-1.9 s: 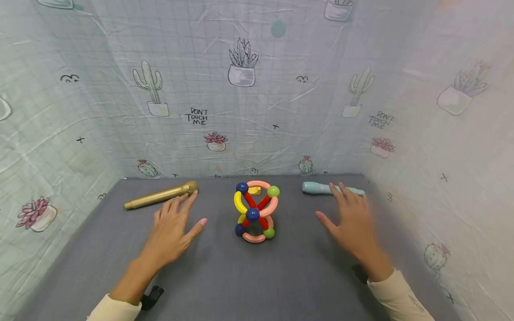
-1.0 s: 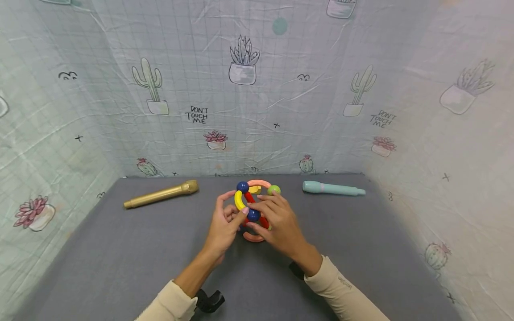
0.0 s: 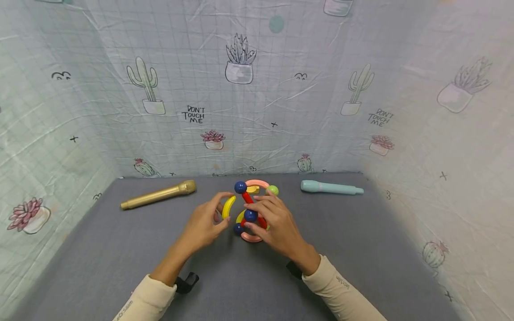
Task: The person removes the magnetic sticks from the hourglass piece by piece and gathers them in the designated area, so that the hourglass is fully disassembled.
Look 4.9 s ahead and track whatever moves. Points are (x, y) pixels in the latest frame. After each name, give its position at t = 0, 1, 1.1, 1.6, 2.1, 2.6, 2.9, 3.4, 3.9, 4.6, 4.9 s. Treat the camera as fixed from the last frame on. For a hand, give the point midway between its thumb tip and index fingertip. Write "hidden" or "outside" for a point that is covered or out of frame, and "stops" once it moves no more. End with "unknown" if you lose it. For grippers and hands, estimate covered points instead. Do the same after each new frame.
yellow curved magnetic stick: (228, 207) (136, 253) (130, 257) (124, 265) stops
blue magnetic ball: (251, 215) (251, 215) (251, 215) (251, 215) (251, 215) (251, 215) (251, 215) (249, 214) (248, 211) (212, 200) (190, 198)
left hand: (230, 208) (136, 254) (131, 259) (124, 266) (141, 243) (224, 222) (249, 220) (252, 218) (252, 214) (213, 199) (190, 196)
right hand: (244, 219) (253, 218) stops

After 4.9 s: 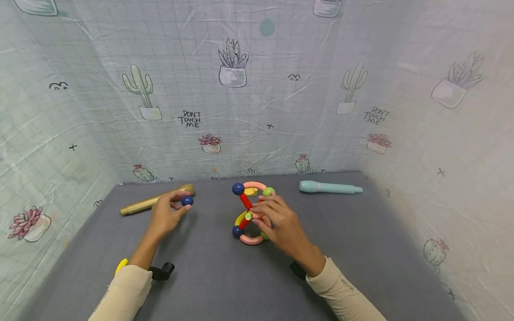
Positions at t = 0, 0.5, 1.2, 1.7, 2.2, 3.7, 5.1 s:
short green magnetic stick: (249, 217) (249, 217) (249, 217) (249, 217) (249, 216) (270, 216) (342, 231)
left hand: (188, 200) (180, 206) (201, 189) (246, 189) stops
right hand: (250, 218) (250, 218) (250, 218) (251, 218) (245, 220) (271, 213) (342, 224)

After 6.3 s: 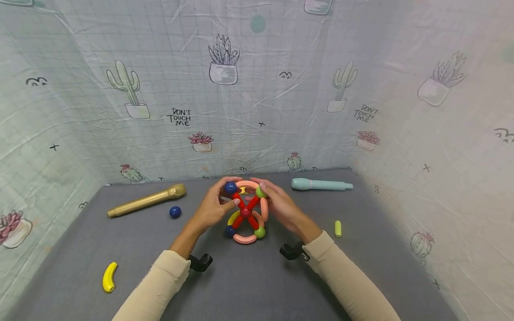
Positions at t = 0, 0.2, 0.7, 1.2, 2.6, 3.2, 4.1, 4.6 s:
pink curved magnetic stick: (264, 210) (264, 210) (264, 210) (263, 207) (149, 249) (135, 262) (134, 266) (134, 266)
left hand: (239, 190) (236, 187) (251, 204) (262, 208) (151, 248) (140, 256) (229, 191) (232, 192)
right hand: (253, 183) (251, 183) (253, 183) (253, 183) (252, 183) (246, 183) (236, 185) (235, 185)

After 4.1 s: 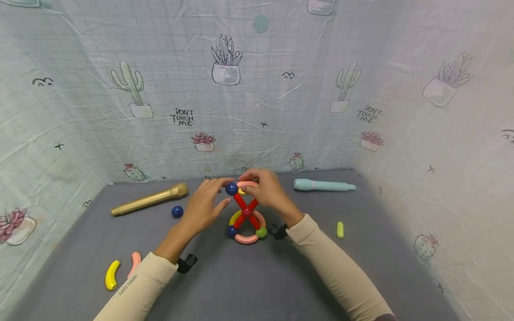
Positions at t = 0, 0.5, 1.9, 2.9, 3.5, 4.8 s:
blue magnetic ball: (231, 189) (230, 189) (158, 206) stops
pink curved magnetic stick: (247, 184) (247, 184) (248, 184) (247, 185) (247, 185) (196, 218)
left hand: (230, 191) (233, 192) (158, 207) (208, 191) (239, 187) (189, 216)
right hand: (237, 185) (236, 185) (237, 184) (246, 173) (251, 178) (256, 191)

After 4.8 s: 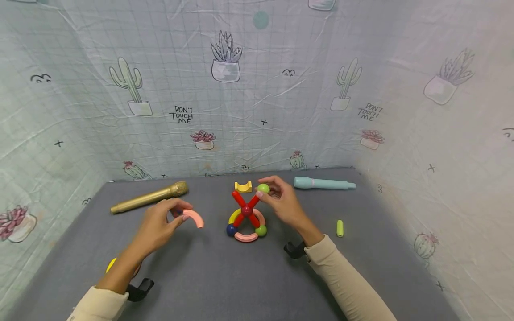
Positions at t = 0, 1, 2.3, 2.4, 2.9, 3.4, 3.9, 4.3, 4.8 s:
pink curved magnetic stick: (195, 217) (152, 259) stops
green magnetic ball: (263, 189) (263, 189) (262, 189) (261, 189) (233, 180) (193, 192) (190, 200) stops
left hand: (188, 214) (159, 243) (260, 189) (259, 188) (232, 183) (192, 193) (190, 199) (199, 197) (235, 208)
right hand: (256, 189) (258, 193) (255, 197) (255, 197) (255, 196) (255, 196) (253, 197) stops

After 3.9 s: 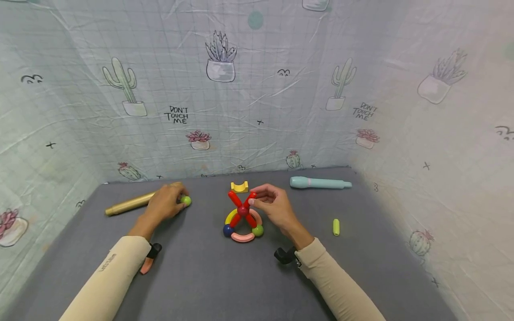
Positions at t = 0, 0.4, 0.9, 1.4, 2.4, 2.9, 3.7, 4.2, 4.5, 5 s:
short red magnetic stick: (250, 200) (250, 200) (251, 198) (251, 199) (297, 202) (320, 210) (321, 214) stops
left hand: (186, 200) (195, 198) (231, 208) (241, 208) stops
right hand: (249, 197) (248, 197) (246, 199) (248, 197) (295, 199) (317, 208) (299, 204) (243, 203) (227, 202) (240, 193)

